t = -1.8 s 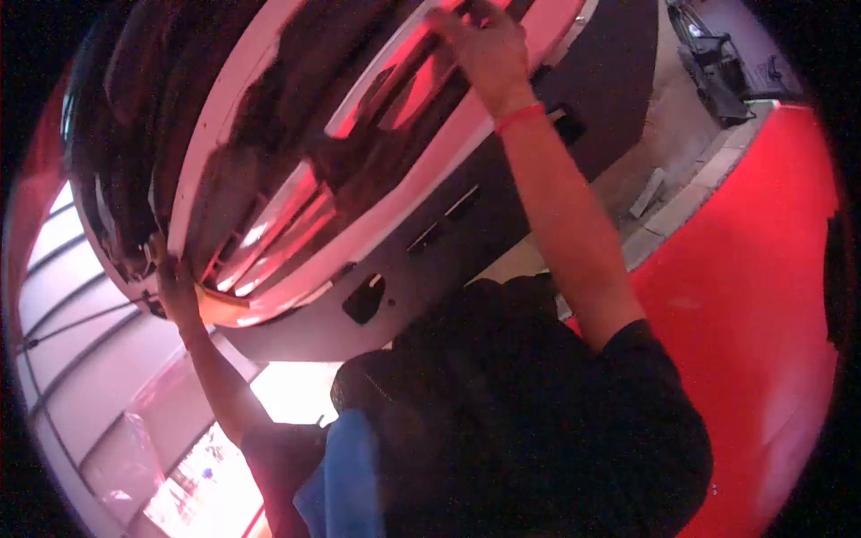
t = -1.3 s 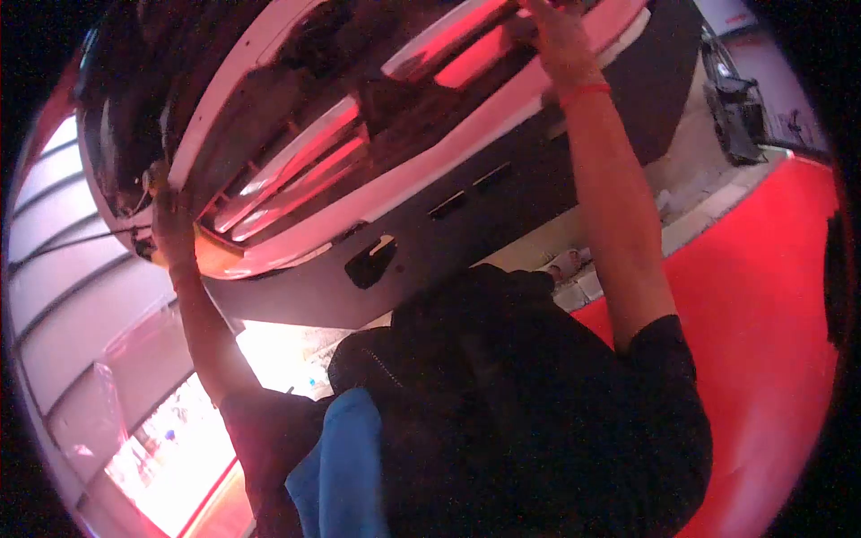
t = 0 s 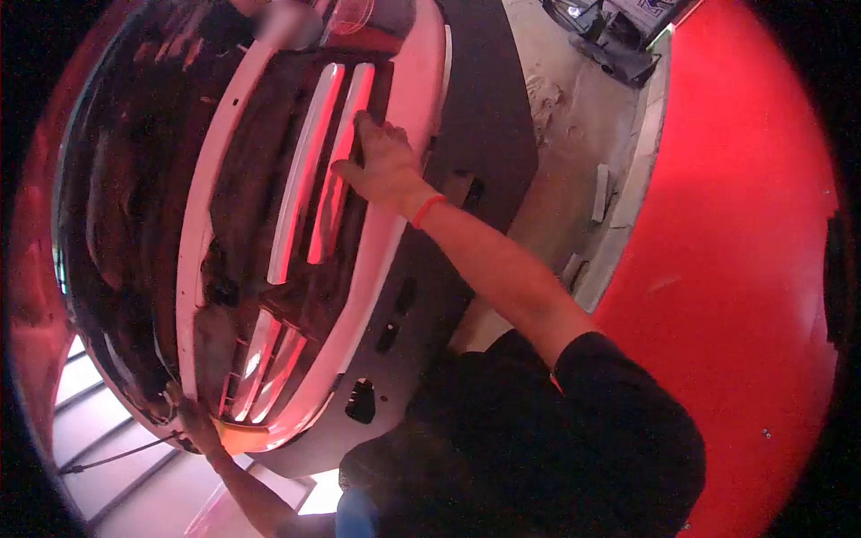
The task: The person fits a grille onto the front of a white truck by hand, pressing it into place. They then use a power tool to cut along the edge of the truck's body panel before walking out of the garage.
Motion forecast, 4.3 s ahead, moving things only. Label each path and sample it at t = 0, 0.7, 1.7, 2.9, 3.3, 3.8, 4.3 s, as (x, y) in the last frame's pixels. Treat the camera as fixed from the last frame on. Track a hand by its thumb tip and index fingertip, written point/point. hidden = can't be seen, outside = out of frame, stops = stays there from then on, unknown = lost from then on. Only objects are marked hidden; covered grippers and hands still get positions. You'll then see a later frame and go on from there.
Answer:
black grille with chrome slats: (278, 299) (274, 302) (279, 300) (267, 295) (264, 300) (249, 302) (247, 316)
left hand: (196, 401)/(179, 388) (196, 395)/(176, 385) (201, 401)/(189, 400) (201, 403)/(189, 400) (213, 416)/(198, 409) (221, 425)/(211, 419) (226, 431)/(215, 430)
right hand: (341, 166)/(365, 114) (336, 146)/(361, 103) (271, 158)/(298, 87) (292, 141)/(296, 84) (275, 204)/(245, 152) (245, 217)/(210, 177) (249, 200)/(214, 178)

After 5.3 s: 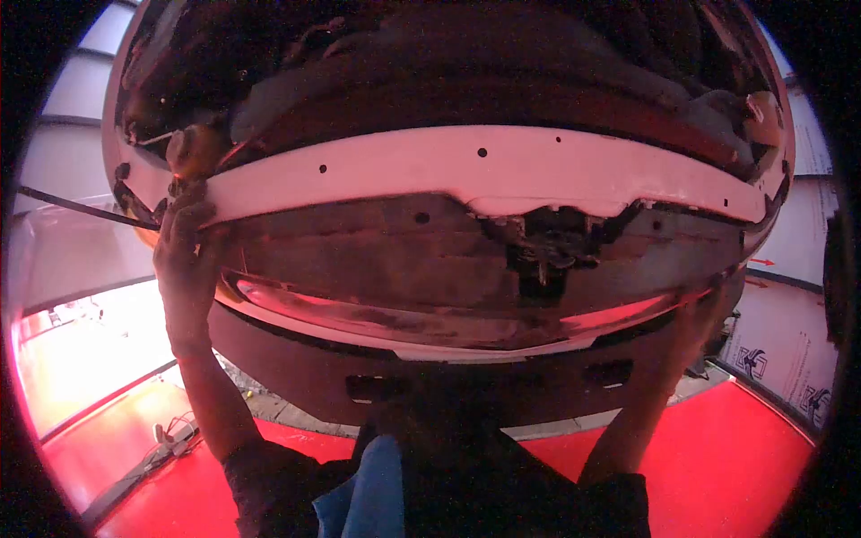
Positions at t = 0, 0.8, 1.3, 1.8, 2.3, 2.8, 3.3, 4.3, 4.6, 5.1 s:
black grille with chrome slats: (531, 312) (495, 322) (495, 326) (490, 328) (469, 316) (491, 316) (503, 331) (489, 307) (486, 300) (512, 318)
left hand: (214, 226)/(208, 201) (194, 207)/(189, 174) (198, 211)/(188, 177) (197, 213)/(192, 180) (193, 213)/(187, 179) (205, 212)/(191, 181) (213, 217)/(198, 184) (212, 215)/(201, 198) (212, 219)/(199, 194) (219, 224)/(206, 206)
right hand: (689, 272)/(724, 260) (712, 286)/(725, 272) (748, 246)/(759, 220) (745, 241)/(753, 220) (733, 224)/(735, 203) (713, 249)/(746, 239) (720, 263)/(748, 248) (609, 327)/(644, 314) (587, 323)/(630, 301) (590, 325)/(658, 314)

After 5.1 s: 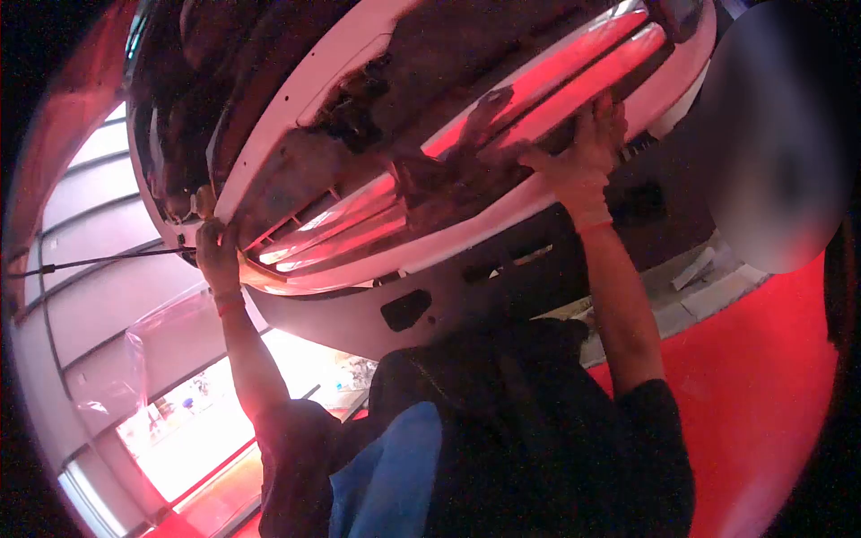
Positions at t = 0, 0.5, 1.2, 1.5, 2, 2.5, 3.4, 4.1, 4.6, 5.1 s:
black grille with chrome slats: (414, 178) (427, 171) (424, 180) (428, 235) (462, 296) (470, 294) (482, 295) (417, 318) (424, 335) (473, 327)
left hand: (229, 224)/(221, 219) (225, 227)/(215, 216) (235, 230)/(229, 231) (276, 241)/(264, 227) (330, 312)/(333, 286) (331, 318)/(335, 287) (325, 330)/(326, 297) (301, 383)/(283, 366) (295, 403)/(282, 394) (289, 378)/(284, 352)
right hand: (519, 147)/(584, 90) (543, 119)/(570, 89) (602, 105)/(601, 90) (620, 157)/(595, 137) (659, 234)/(640, 198) (655, 234)/(639, 202) (638, 246)/(642, 216) (649, 219)/(644, 181) (647, 246)/(646, 208) (698, 249)/(703, 214)

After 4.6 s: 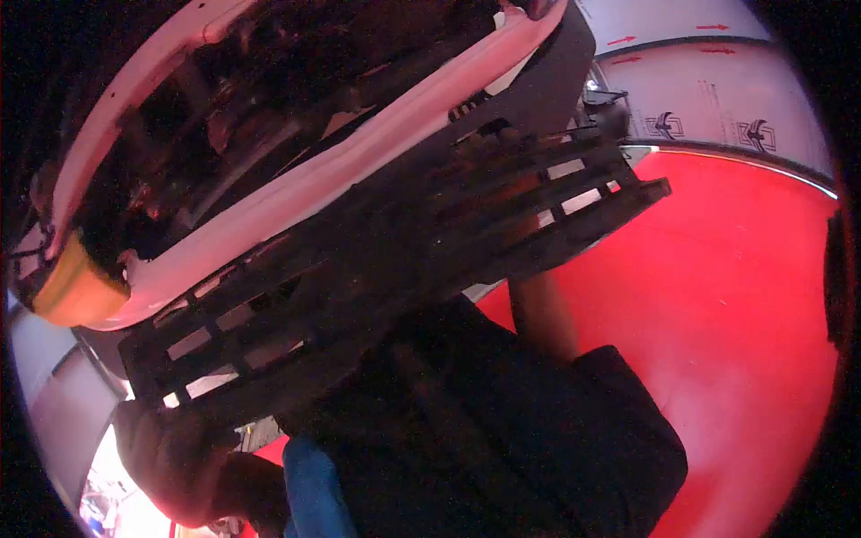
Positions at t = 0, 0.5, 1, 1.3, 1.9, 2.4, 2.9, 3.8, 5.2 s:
black grille with chrome slats: (377, 262) (425, 239) (380, 243) (370, 247) (362, 208) (341, 150) (337, 114) (337, 126) (348, 104)
left hand: (232, 436)/(212, 426) (196, 415)/(178, 376) (213, 429)/(187, 393) (231, 438)/(200, 405) (190, 338)/(166, 330) (142, 244)/(127, 241) (123, 162)/(123, 161) (120, 163)/(118, 178) (129, 129)/(112, 139)
right hand: (532, 160)/(521, 136) (570, 157)/(565, 136) (567, 134)/(564, 118) (570, 113)/(567, 101) (538, 64)/(538, 56) (506, 23)/(516, 5) (532, 11)/(512, 8) (500, 30)/(501, 19) (509, 24)/(502, 22)

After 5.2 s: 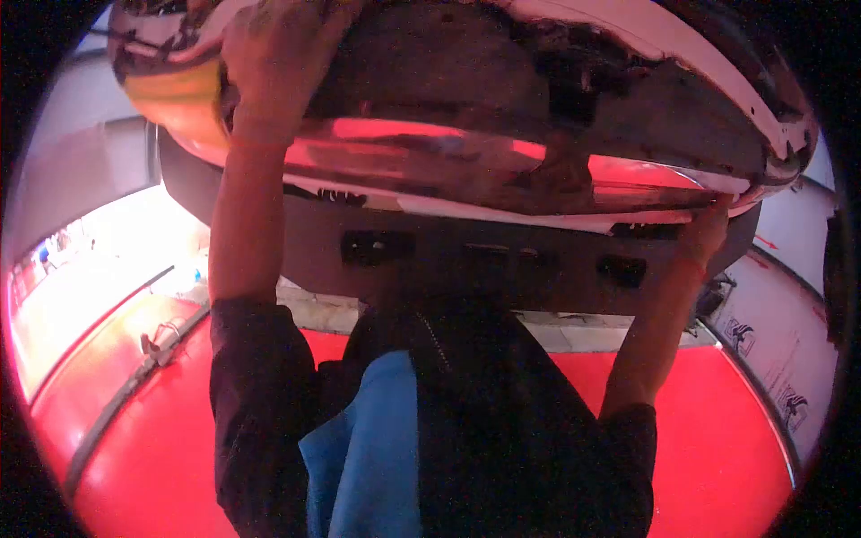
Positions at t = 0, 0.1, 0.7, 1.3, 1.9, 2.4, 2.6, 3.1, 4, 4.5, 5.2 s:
black grille with chrome slats: (565, 155) (565, 152) (575, 140) (581, 143) (577, 145) (579, 146) (575, 149) (565, 136) (570, 146) (562, 136) (557, 133)
left hand: outside (322, 25)/(294, 15) (386, 145)/(309, 115) (384, 149)/(308, 121) (381, 154)/(313, 119) (378, 155)/(310, 115) (372, 148)/(310, 111) (370, 148)/(310, 103) (376, 155)/(306, 129) (376, 147)/(289, 120) (370, 144)/(293, 110)
right hand: (715, 189)/(710, 179) (723, 187)/(716, 174) (719, 172)/(700, 154) (713, 166)/(698, 157) (725, 182)/(700, 163) (718, 183)/(706, 164) (715, 186)/(702, 160) (704, 179)/(706, 164) (712, 186)/(711, 171) (704, 175)/(714, 163) (704, 177)/(715, 162)

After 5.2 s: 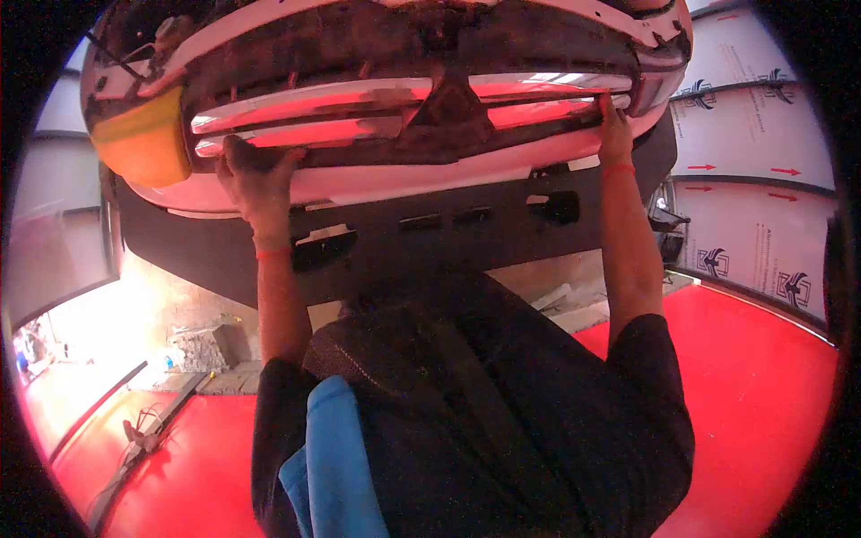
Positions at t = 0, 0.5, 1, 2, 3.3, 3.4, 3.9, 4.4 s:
black grille with chrome slats: (451, 102) (454, 105) (455, 97) (441, 106) (435, 102) (432, 100) (423, 108) (427, 108)
left hand: (302, 147)/(238, 130) (249, 164)/(201, 161) (262, 148)/(202, 142) (260, 148)/(214, 140) (261, 148)/(212, 140) (252, 152)/(207, 145) (256, 149)/(219, 145) (257, 147)/(204, 142)
right hand: (598, 103)/(604, 89) (605, 95)/(610, 93) (602, 98)/(605, 92) (606, 98)/(606, 98) (598, 99)/(600, 98) (600, 100)/(601, 95) (463, 173)/(505, 134) (447, 157)/(495, 118)

